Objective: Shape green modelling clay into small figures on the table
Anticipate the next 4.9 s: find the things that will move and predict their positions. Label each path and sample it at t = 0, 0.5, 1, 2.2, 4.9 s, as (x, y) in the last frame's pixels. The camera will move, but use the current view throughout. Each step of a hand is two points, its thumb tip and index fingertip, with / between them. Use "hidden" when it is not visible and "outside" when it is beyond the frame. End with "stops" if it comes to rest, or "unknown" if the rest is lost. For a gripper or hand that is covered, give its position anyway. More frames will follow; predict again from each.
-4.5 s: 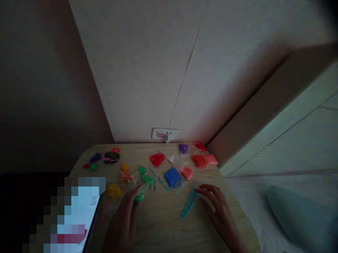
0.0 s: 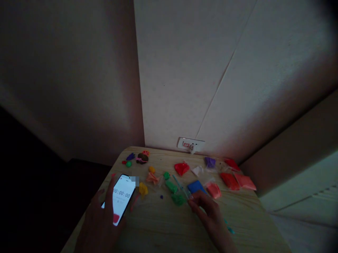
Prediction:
clear bag of green clay: (179, 198) (178, 200) (183, 193) (176, 209) (176, 209)
brown and pink clay figure: (142, 158) (142, 158) (142, 158) (142, 158) (173, 182)
right hand: (188, 201)/(190, 204) (187, 201)/(189, 204) (192, 197)/(193, 200) (168, 165)/(165, 164) (185, 181)/(183, 180)

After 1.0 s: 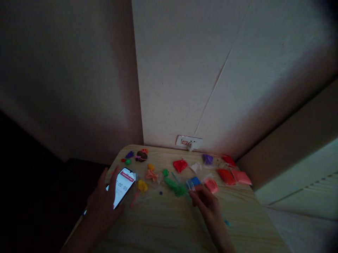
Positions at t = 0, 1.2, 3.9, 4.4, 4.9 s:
clear bag of green clay: (181, 190) (175, 205) stops
brown and pink clay figure: (141, 156) (141, 156) (171, 178) (172, 180) (174, 156)
orange clay citrus slice: (145, 150) (145, 150) hidden (156, 172) (153, 169)
right hand: (190, 192)/(191, 196) (167, 162)/(163, 161) (183, 177)/(181, 176) (184, 177)/(180, 177) (181, 152)/(178, 150)

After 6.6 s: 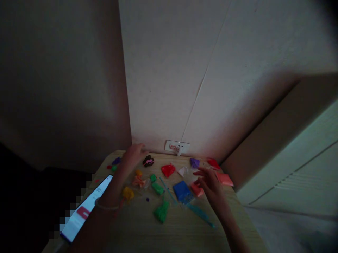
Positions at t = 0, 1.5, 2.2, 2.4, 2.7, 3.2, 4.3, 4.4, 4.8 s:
clear bag of green clay: (162, 212) (162, 212) (162, 212) (162, 212) (162, 212) (161, 211) (171, 202) stops
small yellow clay piece: (139, 174) hidden (140, 170) (151, 174) (162, 184) (150, 175) (154, 182) (154, 183) (152, 208)
left hand: (147, 153)/(145, 148) (144, 179)/(149, 174) (140, 176)/(144, 171) (151, 176)/(153, 171) (161, 187)/(160, 176) (144, 173)/(148, 172) (155, 184)/(154, 178) (155, 185)/(155, 179) (157, 194)/(162, 194)
right hand: (199, 177)/(198, 170) (188, 185)/(184, 184) (187, 186)/(184, 185) (186, 187)/(182, 186) (183, 188)/(178, 185) (165, 213)/(161, 200) outside outside (189, 210)/(185, 220)

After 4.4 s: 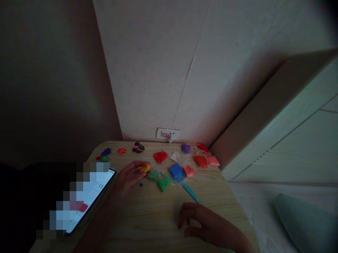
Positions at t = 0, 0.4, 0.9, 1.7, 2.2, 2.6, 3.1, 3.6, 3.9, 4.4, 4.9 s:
small yellow clay piece: (145, 169) (144, 192) (143, 223) (143, 223) (143, 247) (157, 186) (157, 178) (157, 177) (155, 177) (158, 182) (159, 180)
left hand: (146, 171)/(146, 166) (149, 180)/(155, 179) unknown
right hand: (185, 233)/(178, 233) (180, 190)/(176, 198) (181, 162)/(178, 167) (182, 194)/(177, 196) (151, 252)/(135, 244) (156, 191)/(153, 184) (161, 179)/(162, 175) (161, 181)/(160, 178) (161, 183)/(161, 175) (159, 188)/(156, 175) (160, 186)/(159, 175)

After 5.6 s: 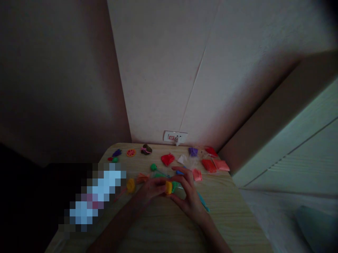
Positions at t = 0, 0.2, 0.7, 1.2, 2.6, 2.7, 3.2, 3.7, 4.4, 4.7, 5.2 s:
left hand: (168, 187)/(171, 186) (167, 188)/(170, 184) (168, 190)/(168, 185) (166, 190)/(172, 185) (166, 195)/(170, 188) (166, 195)/(170, 190) (165, 190)/(170, 189) (166, 192)/(171, 192) (165, 187)/(169, 188) (167, 191)/(169, 188) (166, 191)/(170, 187)

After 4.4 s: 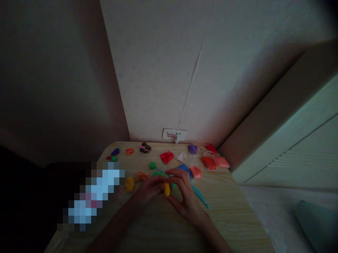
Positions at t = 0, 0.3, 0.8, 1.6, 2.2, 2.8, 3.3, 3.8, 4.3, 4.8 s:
left hand: (164, 185)/(168, 186) (166, 189)/(168, 186) (164, 189)/(169, 185) (163, 184)/(166, 179) (162, 186)/(166, 184) (164, 195)/(165, 191) (164, 192)/(165, 190) (165, 193)/(167, 190) (164, 191)/(166, 191) (165, 193)/(170, 194)

